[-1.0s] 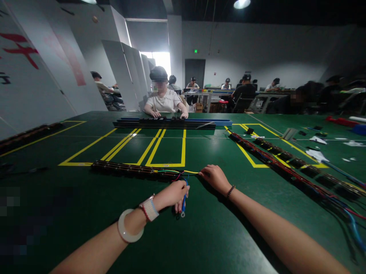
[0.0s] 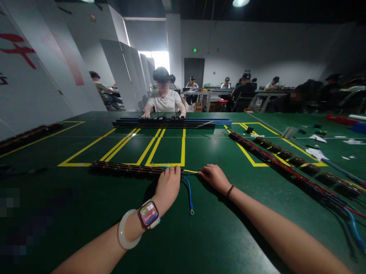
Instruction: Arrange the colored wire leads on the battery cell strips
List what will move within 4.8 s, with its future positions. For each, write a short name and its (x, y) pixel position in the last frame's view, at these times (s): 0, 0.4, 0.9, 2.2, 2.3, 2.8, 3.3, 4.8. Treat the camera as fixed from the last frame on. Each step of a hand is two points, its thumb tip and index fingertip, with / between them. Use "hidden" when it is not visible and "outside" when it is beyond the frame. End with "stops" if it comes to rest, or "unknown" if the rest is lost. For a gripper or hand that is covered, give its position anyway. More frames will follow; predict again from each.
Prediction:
blue wire lead with ring terminal: (190, 193) (190, 193) (190, 200) (187, 180) (185, 180) hidden hidden (201, 192)
yellow wire lead with red tip: (194, 172) (197, 172) (194, 174) (191, 177) (189, 177) (190, 176) (190, 176) (196, 180)
green wire lead with yellow tip: (167, 167) (195, 175) (193, 178) (190, 180) (187, 178) hidden hidden (200, 188)
left hand: (177, 175)/(178, 169) (189, 187)/(198, 178) (192, 187)/(190, 191) (196, 184)/(197, 188) (196, 182)/(198, 186) (196, 180)/(202, 187) (200, 183)/(203, 180) (199, 181)/(202, 179)
right hand: (199, 173)/(201, 175) (199, 173)/(201, 174) (196, 177)/(198, 179) (196, 186)/(193, 185) (194, 187)/(192, 185) (198, 183)/(195, 183) (195, 193)/(189, 180) (198, 186)/(200, 194)

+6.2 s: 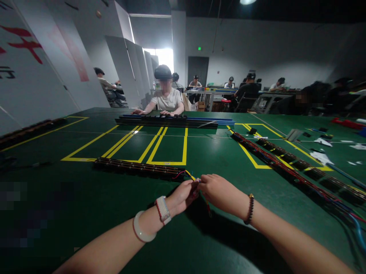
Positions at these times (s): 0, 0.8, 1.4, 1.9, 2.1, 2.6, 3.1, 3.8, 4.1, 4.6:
yellow wire lead with red tip: (193, 177) (192, 177) (200, 168) (202, 166) (201, 168) (194, 170) stops
green wire lead with yellow tip: hidden hidden (200, 192) (200, 192) (200, 192) (199, 188) (200, 188) (194, 168) (175, 161) (173, 167)
right hand: (203, 192)/(200, 192) (205, 207)/(203, 210) (208, 162)/(204, 160) (214, 163)/(214, 163) (212, 167)/(214, 168) (204, 174)/(201, 172) (203, 191)/(197, 193) (194, 170)/(190, 169) (180, 165)/(180, 165) (177, 169)/(177, 168)

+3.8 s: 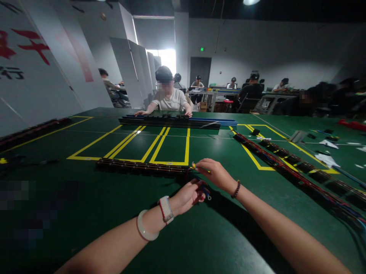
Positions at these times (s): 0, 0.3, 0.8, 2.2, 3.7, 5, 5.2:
blue wire lead with ring terminal: (205, 192) (203, 191) (204, 195) (200, 187) (196, 191) (199, 194) (202, 195)
green wire lead with yellow tip: (197, 168) (178, 161) (175, 167) (173, 172) (167, 181) (196, 179) (204, 189)
left hand: (202, 182)/(204, 183) (203, 184)/(204, 183) (202, 190)/(203, 187) (204, 187)/(195, 191) (186, 176)/(182, 174) (195, 185)/(194, 186) (197, 185)/(196, 185)
right hand: (197, 170)/(193, 169) (182, 165)/(183, 165) (180, 169)/(180, 168) (204, 173)/(201, 172) (203, 174)/(201, 173) (195, 185)/(200, 181) (195, 183)/(200, 182)

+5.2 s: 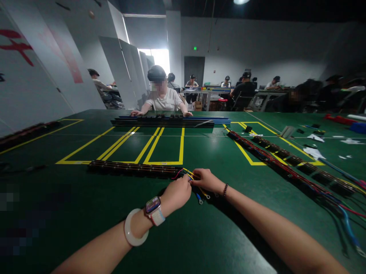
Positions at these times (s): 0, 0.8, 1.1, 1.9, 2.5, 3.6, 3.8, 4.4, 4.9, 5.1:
green wire lead with yellow tip: (198, 187) hidden hidden hidden (195, 189) (193, 187) (193, 188) (192, 172) (167, 165) (166, 166)
left hand: (190, 183)/(190, 183) (193, 174)/(193, 181) (193, 175)/(192, 181) (195, 178)/(196, 181) (196, 177)/(197, 181) (192, 175)/(196, 179) (193, 174)/(194, 179) (192, 179)/(196, 180) (194, 179)/(194, 183) (195, 179)/(195, 183)
right hand: (189, 182)/(194, 181) (193, 185)/(192, 182) (193, 186)/(193, 184) (195, 191)/(196, 185) (197, 185)/(201, 190) (197, 180)/(193, 178) (196, 185)/(190, 182) (194, 175)/(188, 169) (172, 168)/(170, 165) (169, 169)/(169, 167)

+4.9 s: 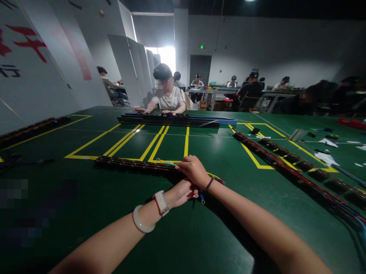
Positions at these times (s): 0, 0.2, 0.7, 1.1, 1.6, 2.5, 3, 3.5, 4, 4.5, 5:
blue wire lead with ring terminal: (201, 195) (200, 196) (201, 195) (198, 194) (186, 194) (189, 199) (189, 199) (189, 199) (195, 200) (201, 197) hidden
yellow wire lead with red tip: (213, 175) (213, 175) (213, 175) (205, 172) (196, 170) (195, 171) (194, 172) (200, 171) (195, 172) stops
green wire lead with yellow tip: (173, 164) (171, 165) (170, 167) (171, 168) (171, 168) (173, 168) (166, 170) (199, 173) (194, 177) (201, 186) hidden
left hand: (199, 180)/(199, 184) (200, 180)/(200, 184) (200, 182)/(199, 185) (201, 181)/(200, 183) (198, 180)/(195, 190) (190, 178)/(186, 175) (182, 175)/(183, 171) (196, 185)/(199, 177) (191, 186)/(190, 187) (194, 183)/(197, 185) (199, 178)/(201, 184)
right hand: (177, 168)/(175, 164) (174, 169)/(174, 166) (175, 170)/(173, 167) (193, 170)/(190, 164) (203, 172)/(202, 172) (202, 174)/(201, 173) (202, 175)/(202, 175) (201, 173)/(202, 174) (197, 181)/(199, 179) (195, 182)/(201, 181) (198, 180)/(200, 182)

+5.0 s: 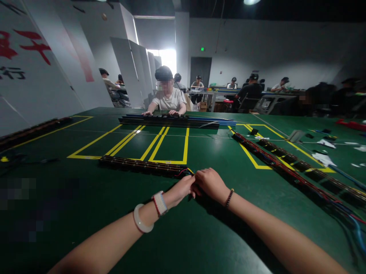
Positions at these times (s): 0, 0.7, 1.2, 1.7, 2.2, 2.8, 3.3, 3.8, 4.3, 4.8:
yellow wire lead with red tip: (191, 171) (190, 172) (191, 176) (190, 173) (191, 174) (195, 175) (199, 165) (195, 167) stops
green wire lead with yellow tip: hidden hidden (199, 192) hidden hidden (197, 188) (195, 188) (195, 188) (199, 182) (180, 160)
right hand: (197, 179)/(198, 181) (197, 187)/(194, 183) (197, 186)/(200, 186) (197, 188)/(196, 183) (198, 189)/(198, 187) (203, 182)/(201, 178) (205, 165)/(210, 167) (201, 181)/(194, 179) (200, 181)/(192, 178) (186, 167)/(184, 165)

